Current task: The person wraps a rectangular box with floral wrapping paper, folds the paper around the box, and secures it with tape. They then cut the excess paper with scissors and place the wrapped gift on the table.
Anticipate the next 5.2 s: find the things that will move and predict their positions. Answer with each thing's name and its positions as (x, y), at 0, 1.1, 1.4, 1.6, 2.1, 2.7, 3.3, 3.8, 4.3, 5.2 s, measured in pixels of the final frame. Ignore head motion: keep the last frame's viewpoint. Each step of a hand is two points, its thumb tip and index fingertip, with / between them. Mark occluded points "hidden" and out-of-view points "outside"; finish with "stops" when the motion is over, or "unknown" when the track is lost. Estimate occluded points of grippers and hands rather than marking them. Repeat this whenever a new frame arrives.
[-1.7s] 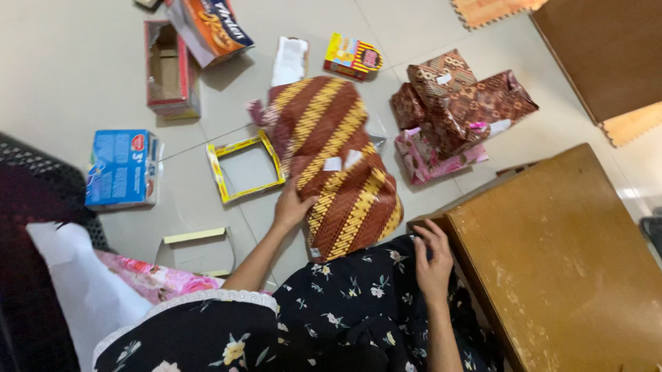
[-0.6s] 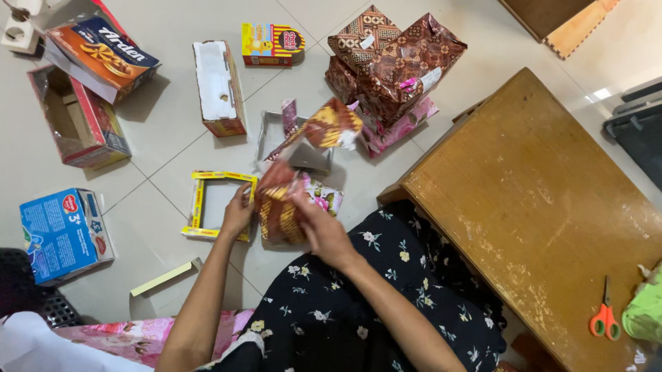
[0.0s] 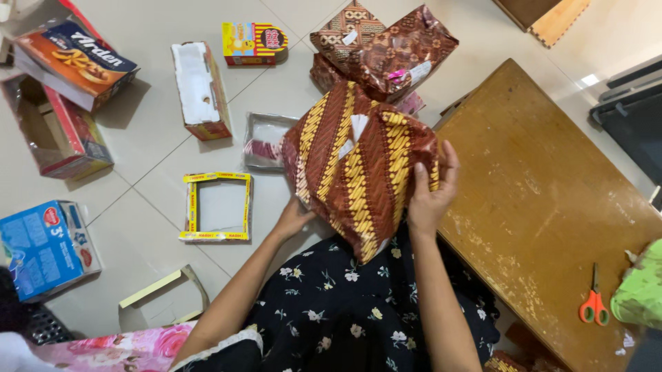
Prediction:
brown and yellow batik wrapping paper: (357, 167) (335, 106) (326, 107) (302, 82) (306, 137) (289, 137) (285, 151) stops
small white floral wrapped gift: hidden hidden hidden (322, 147) (356, 163) (353, 172) (361, 178) (373, 178) (477, 210) (380, 223)
left hand: (320, 209)/(310, 190) (314, 120)/(323, 112) (296, 122)/(305, 110) (309, 117)/(312, 106) (298, 150)/(305, 142) (323, 172)/(326, 171) (348, 194)/(341, 169) (349, 195)/(348, 197) (446, 230)/(437, 223) (406, 200)/(412, 162)
right hand: (420, 164)/(446, 141) (336, 160)/(346, 137) (344, 132)/(344, 117) (318, 147)/(323, 138) (361, 170)/(362, 161) (373, 178)/(382, 184) (369, 189)/(378, 195) (384, 204)/(392, 210) (497, 233)/(497, 237) (412, 244)/(406, 238)

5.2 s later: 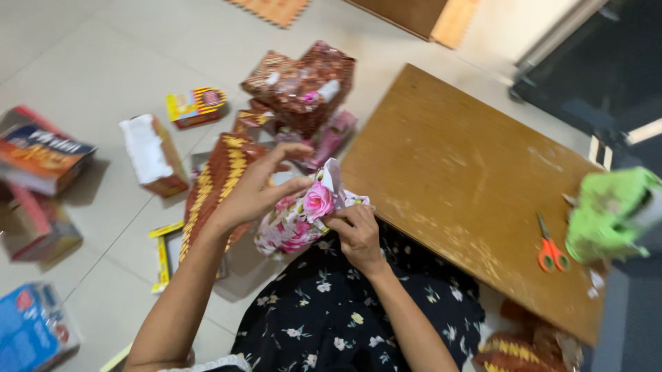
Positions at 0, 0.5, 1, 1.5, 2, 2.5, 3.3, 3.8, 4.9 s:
brown and yellow batik wrapping paper: (215, 186) (245, 202) (230, 199) (230, 199) (230, 199) (230, 199) (230, 199) (372, 238) (385, 258)
small white floral wrapped gift: (305, 215) (314, 188) (308, 183) stops
long red open box: (36, 222) (36, 222) (36, 222) (38, 217) (189, 231) (170, 227) stops
yellow Morizt box: (154, 154) (154, 154) (154, 154) (154, 154) (154, 154) (169, 146) (278, 118) (472, 152) (548, 191)
left hand: (304, 184)/(302, 153) (265, 247)/(236, 213) (152, 198)/(138, 185) (71, 239)/(51, 235) (196, 241)/(190, 245) (184, 176)/(169, 173) (263, 198)/(257, 186) (329, 293)/(331, 225) (363, 212)/(353, 160)
right hand: (339, 227)/(330, 222) (320, 208)/(309, 190) (307, 185)/(302, 176) (310, 185)/(307, 178) (301, 184)/(299, 179) (296, 184)/(296, 180) (305, 198)/(310, 158) (490, 177)/(478, 163) (522, 241)/(570, 243)

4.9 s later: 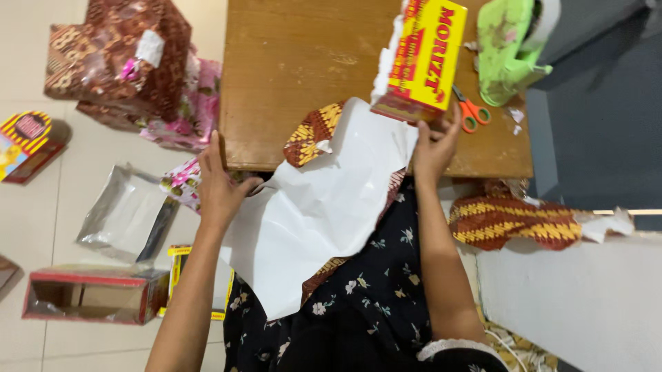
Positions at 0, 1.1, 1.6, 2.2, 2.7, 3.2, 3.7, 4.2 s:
brown and yellow batik wrapping paper: (316, 207) (92, 184) (175, 219) (126, 214) (135, 299) stops
yellow Morizt box: (419, 60) (401, 60) stops
pink floral wrapping paper: outside outside outside outside (80, 188) (300, 135) (298, 128) (292, 135)
left hand: (258, 186)/(210, 138) outside outside (1, 369)/outside (202, 183)/(197, 165) (272, 128)/(273, 109) (281, 130)/(282, 98) (292, 126)/(273, 90)
right hand: (418, 124)/(458, 104) (120, 116)/(108, 119) (155, 151)/(133, 154) (63, 132)/(38, 138) (222, 138)/(214, 105) (326, 151)/(334, 121) (333, 122)/(330, 108) (277, 120)/(294, 117)

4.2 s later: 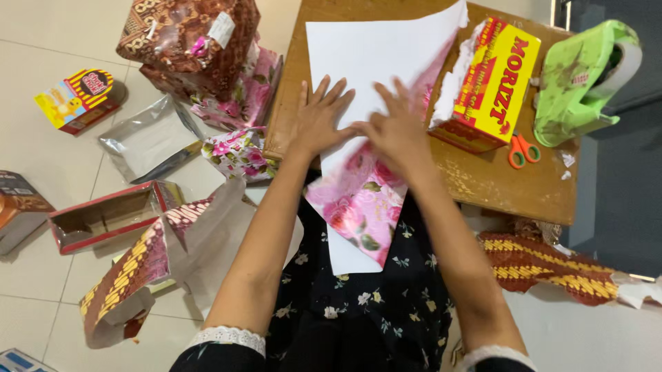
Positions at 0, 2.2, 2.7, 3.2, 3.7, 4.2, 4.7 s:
yellow Morizt box: (486, 85) (507, 36) (445, 82) (445, 82) (445, 82) (450, 57) (447, 96)
pink floral wrapping paper: (367, 145) (380, 154) (392, 167) (425, 153) (440, 111) stops
left hand: (360, 132)/(352, 92) (350, 123)/(338, 84) (327, 77)/(318, 55) (332, 51)/(313, 22) (310, 68)/(296, 50) (316, 71)/(304, 62) (314, 66)/(299, 52)
right hand: (355, 126)/(370, 126) (512, 71)/outside (494, 155)/(514, 132) (521, 204)/(546, 175) (535, 127)/(571, 94) (466, 78)/(510, 75) (465, 130)/(496, 103)

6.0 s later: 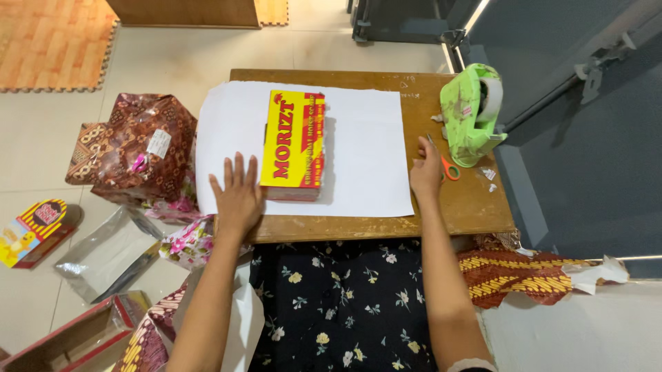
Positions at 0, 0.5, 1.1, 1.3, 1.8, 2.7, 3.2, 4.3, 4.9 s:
yellow Morizt box: (294, 144) (294, 144) (294, 144) (331, 163) (328, 163) (327, 165) (324, 160) (327, 161) (335, 159)
pink floral wrapping paper: (305, 150) (298, 145) (325, 165) (325, 165) (325, 165) (326, 163) (357, 172) (357, 165) (353, 162)
left hand: (258, 184)/(252, 158) (273, 183)/(263, 160) (301, 171)/(291, 148) (302, 173)/(292, 145) (304, 173)/(295, 145) (203, 207)/(203, 205) (307, 229)/(271, 168) (270, 106)/(278, 91) (280, 109)/(260, 98)
right hand: (415, 160)/(422, 138) (397, 176)/(420, 145) (388, 164)/(393, 148) (364, 167)/(360, 155) (362, 168)/(356, 155) (360, 173)/(356, 163) (352, 175)/(353, 165) (350, 178)/(354, 155) (361, 177)/(366, 154)

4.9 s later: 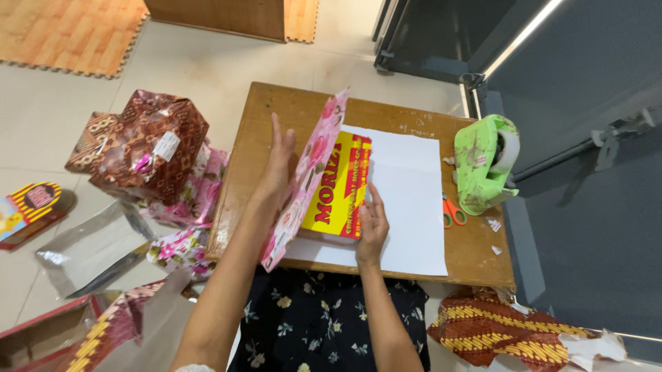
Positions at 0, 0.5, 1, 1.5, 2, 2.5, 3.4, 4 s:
yellow Morizt box: (339, 186) (341, 184) (329, 177) (344, 176) (348, 181) (361, 185) (343, 215) hidden
pink floral wrapping paper: (357, 191) (335, 191) (353, 190) (351, 189) (350, 190) (353, 186) (339, 210) (333, 212)
left hand: (290, 131)/(272, 116) (249, 182)/(216, 120) (312, 191)/(291, 132) (340, 176)/(318, 142) (342, 178)/(317, 144) (291, 130)/(283, 106) (276, 181)/(271, 157) (314, 202)/(295, 171)
right hand: (363, 207)/(371, 185) (363, 200)/(378, 177) (344, 194)/(352, 170) (343, 197)/(351, 173) (389, 204)/(400, 186) (346, 184)/(354, 153) (328, 189)/(325, 199) (354, 183)/(345, 197)

